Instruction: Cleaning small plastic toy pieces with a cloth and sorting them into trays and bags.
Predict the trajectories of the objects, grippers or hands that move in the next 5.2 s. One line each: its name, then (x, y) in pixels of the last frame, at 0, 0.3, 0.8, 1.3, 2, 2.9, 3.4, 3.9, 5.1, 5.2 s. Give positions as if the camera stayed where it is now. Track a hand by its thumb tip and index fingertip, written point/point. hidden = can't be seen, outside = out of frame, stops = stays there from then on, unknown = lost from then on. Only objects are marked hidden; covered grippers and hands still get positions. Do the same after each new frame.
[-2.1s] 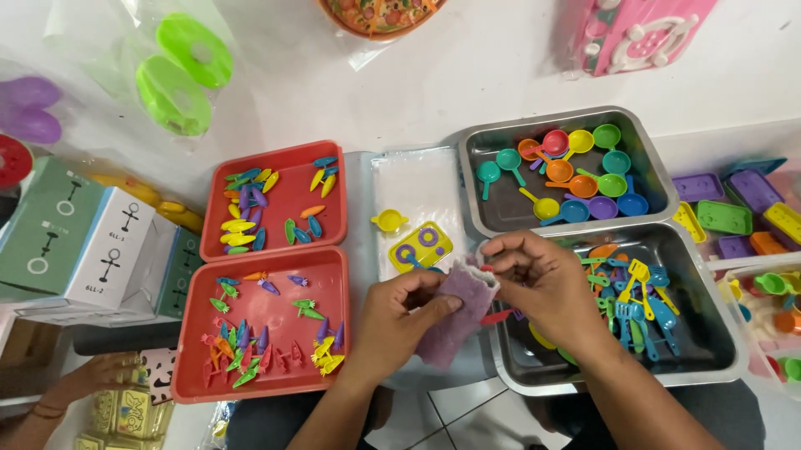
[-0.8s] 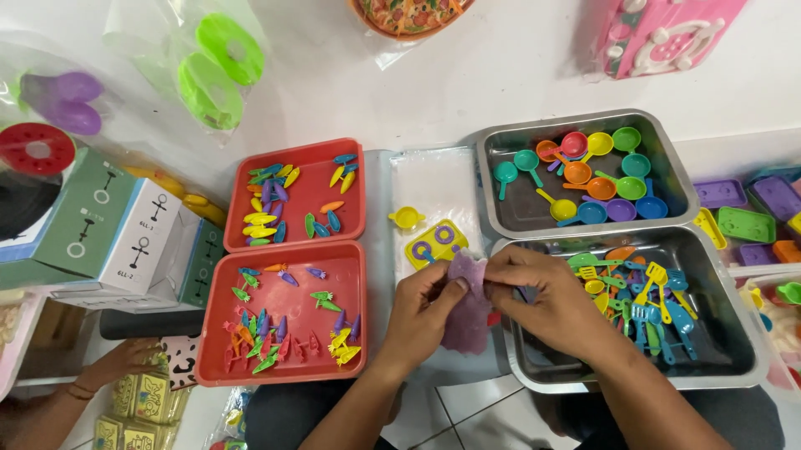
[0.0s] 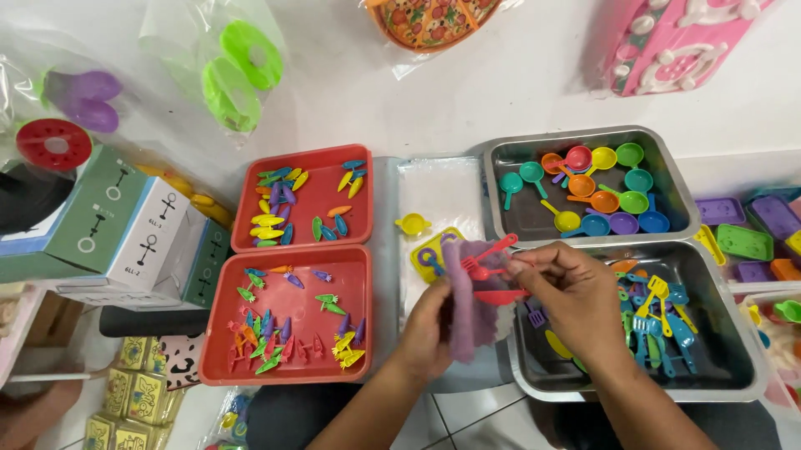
purple cleaning cloth: (468, 304) (464, 294) (459, 295) (466, 293) (469, 298) (467, 285) (463, 289) (474, 302) (487, 315) (497, 318)
red toy cutlery set: (492, 271) (491, 274) (492, 276) (500, 253) (503, 264) (530, 245) (536, 257) (512, 264) (509, 262) (516, 264)
left hand: (448, 277)/(481, 277) (456, 277)/(464, 274) (456, 276)/(458, 289) (449, 273)/(466, 277) (468, 286)/(475, 281) (428, 270)/(468, 253) (449, 286)/(470, 282) (476, 289)/(477, 295) (476, 292)/(481, 301) (484, 299)/(492, 305)
right hand: (515, 272)/(514, 264) (496, 286)/(492, 272) (492, 301)/(489, 289) (515, 273)/(510, 261) (495, 302)/(488, 268) (519, 270)/(519, 263) (518, 277)/(514, 261) (498, 290)/(496, 279) (503, 284)/(499, 268) (508, 283)/(505, 272)

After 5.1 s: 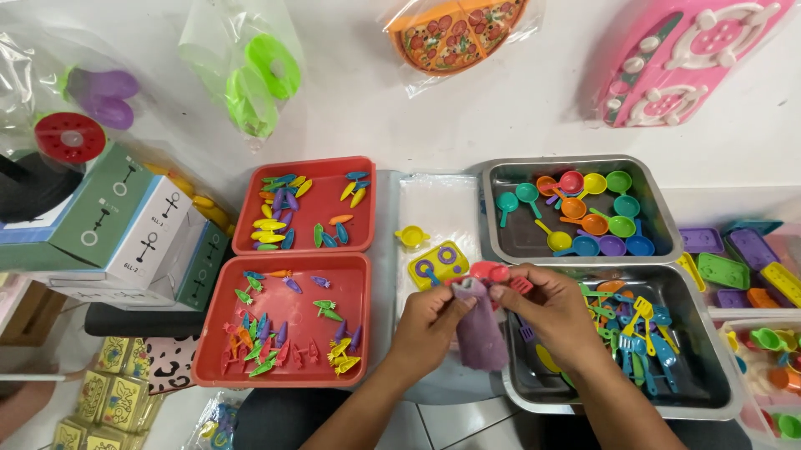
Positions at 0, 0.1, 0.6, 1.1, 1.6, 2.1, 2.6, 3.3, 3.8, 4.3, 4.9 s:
purple cleaning cloth: (479, 325) (489, 328) (498, 312) (443, 280) (463, 301) (470, 317) (339, 265) (472, 301) (488, 319) (485, 305) (488, 314)
red toy cutlery set: (499, 276) (506, 278) (516, 265) (510, 297) (489, 297) (501, 306) (485, 337) (450, 209) stops
left hand: (469, 302)/(474, 311) (477, 310)/(484, 316) (519, 356)/(485, 274) (426, 273)/(439, 280) (423, 288)/(451, 297) (473, 311)/(469, 292) (304, 258)/(320, 223) (480, 321)/(477, 299) (477, 323)/(479, 299) (464, 332)/(457, 306) (469, 330)/(463, 314)
right hand: (496, 296)/(491, 280) (500, 295)/(498, 284) (519, 278)/(517, 261) (514, 305)/(499, 284) (501, 303)/(503, 288) (495, 320)/(488, 287) (495, 340)/(489, 340) (486, 335)/(490, 293) (521, 285)/(521, 229) (520, 289)/(509, 272) (533, 276)/(507, 261)

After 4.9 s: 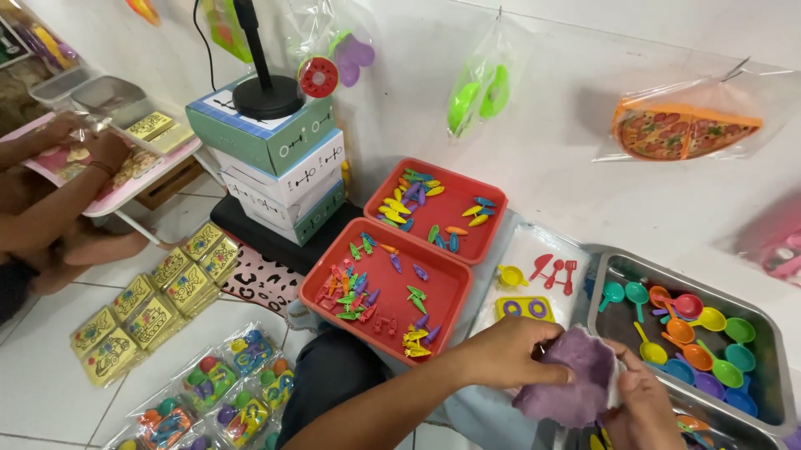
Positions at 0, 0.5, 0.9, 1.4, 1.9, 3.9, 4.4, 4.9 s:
purple cleaning cloth: (569, 379) (592, 359) (602, 366) (600, 364) (574, 374) (596, 365) (574, 363) (579, 384)
blue toy fish piece: (447, 243) (478, 268) (512, 294) (570, 340) (561, 348) hidden (575, 340) (571, 341)
left hand: (562, 381)/(556, 365) (476, 244)/(449, 229) (477, 219)/(460, 216) (586, 367)/(594, 325) (551, 372)/(578, 351) unknown
right hand: (627, 369)/(597, 343) (634, 344)/(614, 341) (632, 359)/(619, 345) (575, 380)/(599, 355) (583, 380)/(585, 356) (606, 371)/(617, 339) (580, 380)/(581, 351) (577, 371)/(574, 367)

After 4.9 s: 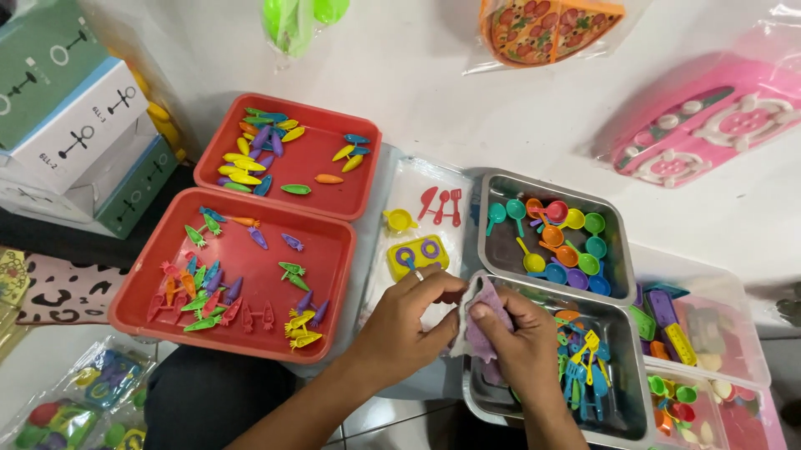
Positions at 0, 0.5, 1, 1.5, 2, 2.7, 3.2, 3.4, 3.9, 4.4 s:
purple cleaning cloth: (482, 325) (468, 319) (485, 317) (479, 307) (498, 306) (486, 305) (469, 313) (473, 316) (473, 296) (547, 275)
blue toy fish piece: (469, 294) (465, 293) (461, 292) (456, 280) (480, 284) (480, 275) (460, 294) (468, 309) (450, 281) (427, 224)
left hand: (454, 321)/(464, 296) (455, 310)/(464, 283) (460, 310)/(457, 301) (458, 302)/(465, 309) (449, 298)/(482, 308) (440, 281)/(477, 287) (450, 304)/(458, 279) (457, 311)/(462, 284) (440, 281)/(443, 264) (430, 236)/(424, 220)
right hand: (478, 313)/(475, 308) (472, 323)/(464, 291) (501, 298)/(490, 291) (477, 309)/(477, 284) (496, 301)/(495, 292) (477, 309)/(495, 289) (474, 323)/(470, 295) (476, 330)/(476, 304) (488, 313)/(497, 274) (639, 277)/(568, 257)

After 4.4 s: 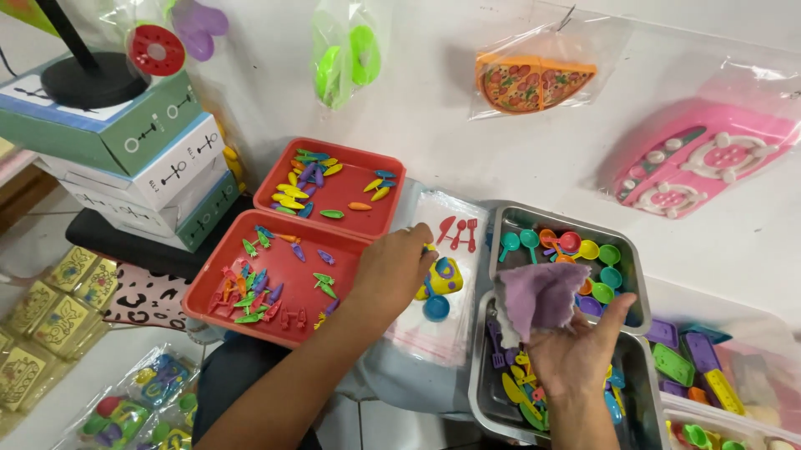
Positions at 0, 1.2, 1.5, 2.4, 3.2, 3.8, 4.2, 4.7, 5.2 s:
purple cleaning cloth: (538, 297) (503, 307) (514, 303) (480, 331) (479, 335) (477, 332) (475, 336) (480, 324) (484, 326)
red toy squid piece: (294, 319) (302, 308) (298, 287) hidden (459, 303) hidden hidden hidden (468, 306)
left hand: (431, 256)/(427, 243) (294, 328)/(309, 299) (297, 300)/(300, 293) (459, 320)/(471, 326) (441, 307)/(453, 327) (447, 312)/(449, 337) (444, 304)/(442, 336) (447, 312)/(465, 318) (441, 299)/(473, 300)
right hand: (617, 299)/(558, 282) (527, 302)/(517, 293) (541, 296)/(532, 284) (483, 335)/(482, 308) (483, 330)/(488, 308) (471, 337)/(486, 314) (470, 337)/(487, 319) (475, 329)/(485, 301) (488, 333)/(483, 304)

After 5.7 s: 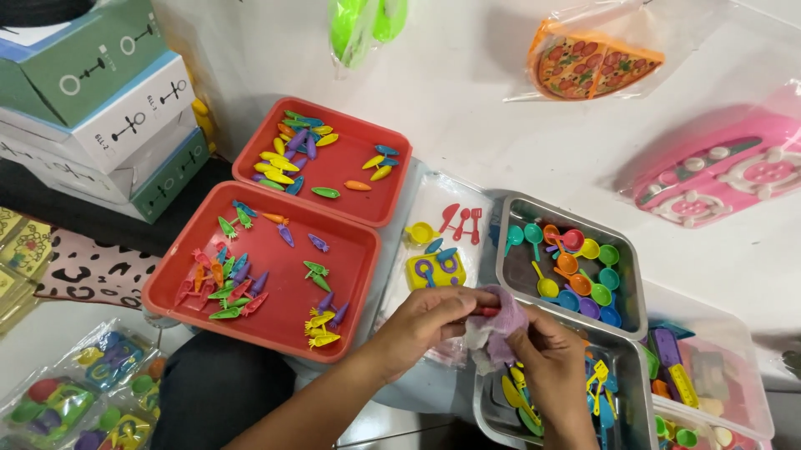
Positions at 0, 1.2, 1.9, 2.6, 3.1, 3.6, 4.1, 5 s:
purple cleaning cloth: (496, 328) (516, 307) (535, 320) (532, 213) (500, 201) stops
red toy cutlery set: (461, 222) (461, 222) (461, 222) (461, 222) (447, 213) (433, 214) (436, 221) (436, 221)
red toy squid piece: (488, 310) (475, 281) (455, 272) (436, 264) stops
blue toy frying pan: (432, 284) (432, 284) (432, 284) (432, 284) (432, 284) (438, 293) (456, 283) (454, 290)
left hand: (465, 303)/(493, 300) (464, 297)/(465, 275) (513, 320)/(518, 294) (432, 331)/(440, 309) (423, 336)/(428, 328) (420, 325)/(427, 315) (402, 289)/(416, 275) (389, 309)/(421, 279)
right hand: (503, 332)/(500, 310) (532, 309)/(531, 298) (551, 312)/(531, 297) (558, 217)/(559, 205) (459, 226)/(456, 215) (469, 243)/(463, 231) (455, 298)/(458, 280) (445, 306)/(447, 304)

